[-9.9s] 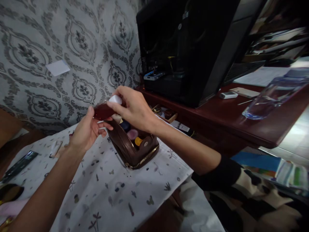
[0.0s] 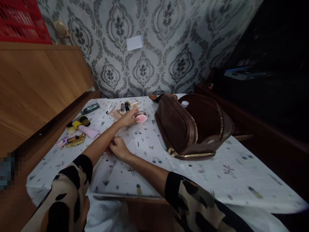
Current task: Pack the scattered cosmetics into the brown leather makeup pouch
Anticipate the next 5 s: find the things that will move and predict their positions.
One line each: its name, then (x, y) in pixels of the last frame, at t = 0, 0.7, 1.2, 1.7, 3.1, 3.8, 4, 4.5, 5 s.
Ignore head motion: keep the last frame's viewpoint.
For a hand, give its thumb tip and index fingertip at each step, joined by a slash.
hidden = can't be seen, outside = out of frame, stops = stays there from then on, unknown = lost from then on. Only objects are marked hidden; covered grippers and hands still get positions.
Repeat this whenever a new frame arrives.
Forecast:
round pink compact: (141, 117) (126, 124) (123, 129) stops
left hand: (138, 120)/(140, 112) (123, 116)/(124, 120) (118, 119)/(120, 117) (126, 121)/(128, 121) (121, 133)/(125, 124) stops
right hand: (108, 146)/(105, 147) (134, 119)/(133, 117) (119, 130)/(126, 120) (120, 130)/(126, 124) (121, 134)/(124, 124) (121, 139)/(124, 126) (124, 128)/(126, 126) (123, 139)/(122, 122) (125, 137)/(123, 123)

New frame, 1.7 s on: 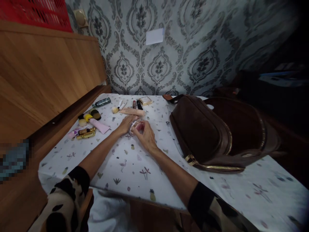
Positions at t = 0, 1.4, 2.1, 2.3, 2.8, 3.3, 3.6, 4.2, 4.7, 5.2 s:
left hand: (139, 119)/(140, 120) (135, 132)/(139, 122) (134, 133)/(139, 124) (134, 133)/(139, 125) (134, 133)/(139, 123) (135, 132)/(139, 123) (135, 131)/(138, 122) (136, 132)/(139, 121) (141, 136)/(144, 119) (143, 131)/(143, 119)
right hand: (133, 128)/(139, 123) (134, 132)/(138, 122) (134, 138)/(138, 124) (139, 127)/(140, 125) (135, 138)/(136, 120) (137, 136)/(137, 121) (136, 136)/(140, 121) (136, 134)/(140, 117) (143, 119)/(143, 127) (141, 123)/(142, 121)

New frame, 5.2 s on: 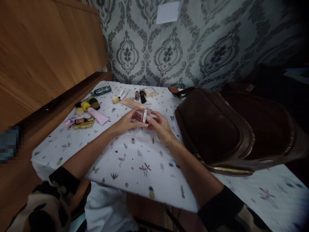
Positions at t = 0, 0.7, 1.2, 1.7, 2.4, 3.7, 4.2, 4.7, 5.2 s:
round pink compact: (144, 117) (142, 118) (135, 122) (130, 136) (137, 132) (156, 111) (161, 106) (216, 94) (285, 92)
left hand: (146, 125)/(146, 112) (143, 114)/(144, 111) (129, 101)/(136, 114) (124, 98)/(136, 108) (131, 102)/(142, 109) (151, 91)/(156, 99) (162, 83)/(174, 90) (204, 72)/(227, 77) (306, 45)/(292, 73)
right hand: (145, 116)/(145, 113) (138, 123)/(144, 115) (133, 133)/(138, 118) (134, 126)/(140, 131) (132, 127)/(139, 117) (162, 114)/(154, 106) (160, 115)/(166, 92) (227, 96)/(225, 84) (289, 94)/(289, 78)

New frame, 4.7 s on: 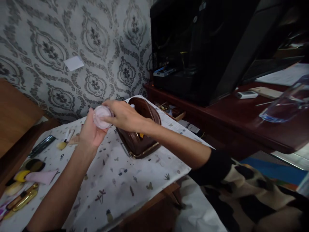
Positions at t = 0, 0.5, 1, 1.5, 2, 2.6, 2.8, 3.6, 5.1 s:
round pink compact: (102, 117) (122, 105) (137, 111) hidden hidden hidden hidden hidden hidden
left hand: (92, 107)/(104, 105) (107, 89)/(119, 96) (118, 121)/(125, 125) (115, 124)/(124, 125) (115, 124)/(125, 126) (115, 124)/(125, 126) (115, 124)/(124, 126) (116, 125)/(124, 127) (120, 125)/(126, 121)
right hand: (102, 118)/(102, 110) (123, 105)/(120, 98) (138, 108)/(136, 100) (137, 113)/(135, 112) (136, 115)/(135, 114) (135, 114)/(134, 110) (129, 109)/(129, 105) unknown

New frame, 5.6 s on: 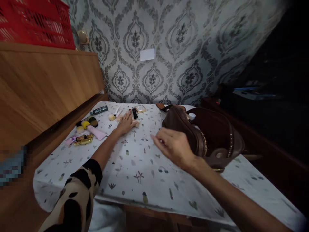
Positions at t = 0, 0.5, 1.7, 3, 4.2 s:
small pale yellow jar: (112, 117) (112, 117) (117, 128) (134, 133) (133, 134)
left hand: (136, 122)/(134, 114) (124, 121)/(123, 114) (120, 130)/(119, 126) (135, 136)/(133, 135) (136, 137)/(133, 132)
right hand: (153, 135)/(158, 144) (131, 130)/(131, 131) (132, 134)/(130, 133) (135, 131)/(135, 132) (134, 132)/(134, 133)

